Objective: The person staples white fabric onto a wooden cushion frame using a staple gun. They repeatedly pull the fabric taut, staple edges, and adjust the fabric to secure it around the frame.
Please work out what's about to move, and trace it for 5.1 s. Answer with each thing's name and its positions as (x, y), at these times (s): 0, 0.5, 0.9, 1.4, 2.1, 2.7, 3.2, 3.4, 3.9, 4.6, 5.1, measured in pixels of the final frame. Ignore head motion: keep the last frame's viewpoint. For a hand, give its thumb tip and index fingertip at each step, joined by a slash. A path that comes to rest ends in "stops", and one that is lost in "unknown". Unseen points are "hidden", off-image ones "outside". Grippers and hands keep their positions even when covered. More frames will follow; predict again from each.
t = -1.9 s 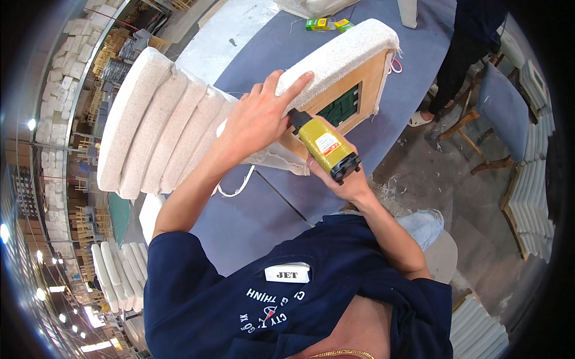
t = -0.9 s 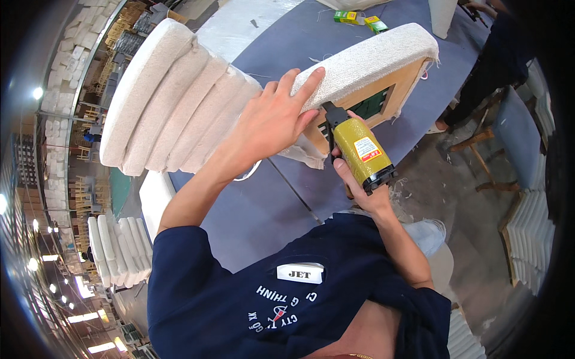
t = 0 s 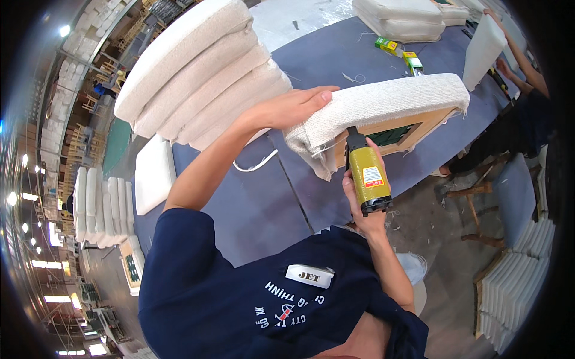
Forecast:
white cushion with wooden frame: (377, 115) (386, 113) (388, 112) (378, 131) (432, 173) (402, 154) (389, 148) (370, 153) (354, 176) (361, 170) (361, 167)
yellow and black staple gun: (367, 173) (359, 175) (350, 178) (362, 185) hidden hidden hidden hidden hidden hidden hidden
left hand: (330, 98)/(332, 90) (329, 135)/(352, 92) (317, 137)/(350, 87) (331, 171)/(299, 100) (400, 200)/(417, 165) (360, 147)/(368, 156) (324, 115)/(334, 119) (298, 120)/(299, 117) (337, 147)/(327, 131) (366, 121)/(358, 127) (351, 117)/(350, 118)
right hand: (346, 180)/(365, 143) (337, 187)/(358, 145) (329, 185)/(350, 144) (365, 197)/(363, 173) (471, 189)/(490, 170) (429, 164)/(442, 138) (442, 173)/(445, 150) (421, 166)/(428, 161) (401, 192)/(416, 183) (395, 194)/(412, 187) (400, 191)/(410, 189)

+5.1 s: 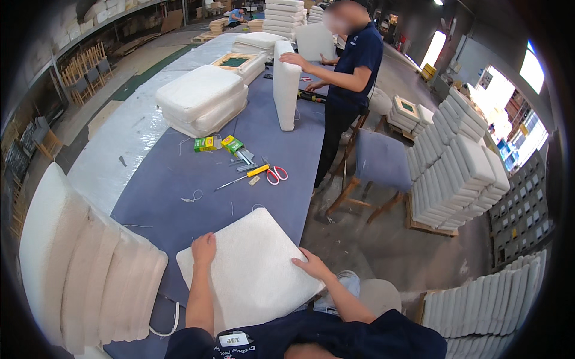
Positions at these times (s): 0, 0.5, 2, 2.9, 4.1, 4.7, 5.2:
white cushion with wooden frame: (250, 267) (248, 275) (307, 56) (47, 222) (38, 207) stops
left hand: (212, 235)/(212, 235) (194, 289)/(199, 290) (217, 166)/(207, 118) outside/(204, 358) (273, 286)/(272, 262) (286, 281)/(284, 266) (283, 304)/(281, 288)
right hand: (293, 259)/(298, 249) (308, 268)/(307, 267) (431, 138)/(412, 99) (55, 252)/(26, 247) (328, 342)/(330, 344) (335, 273)/(335, 271) (329, 281)/(328, 278)

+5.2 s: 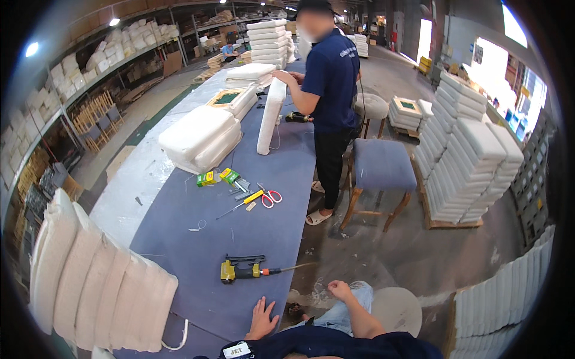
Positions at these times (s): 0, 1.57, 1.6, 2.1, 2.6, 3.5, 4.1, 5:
yellow and black staple gun: (243, 268) (243, 268) (243, 268) (241, 271) (234, 244) (234, 244) (234, 244) hidden
white cushion with wooden frame: (195, 133) (195, 133) (195, 133) (195, 133) (195, 133) (199, 135) (203, 137) (231, 301)
left hand: (277, 317)/(273, 302) (255, 288)/(247, 290) (252, 286)/(246, 289) (244, 285)/(241, 291) (191, 258)/(196, 264) (180, 158)/(180, 173) (196, 162)/(195, 172) (292, 356)/outside
right hand: (327, 288)/(327, 286) (299, 258)/(295, 257) (297, 250)/(293, 249) (287, 176)/(286, 172) (291, 183)/(290, 176) (291, 182)/(290, 175) (289, 178)/(288, 173) (266, 246)/(257, 251)

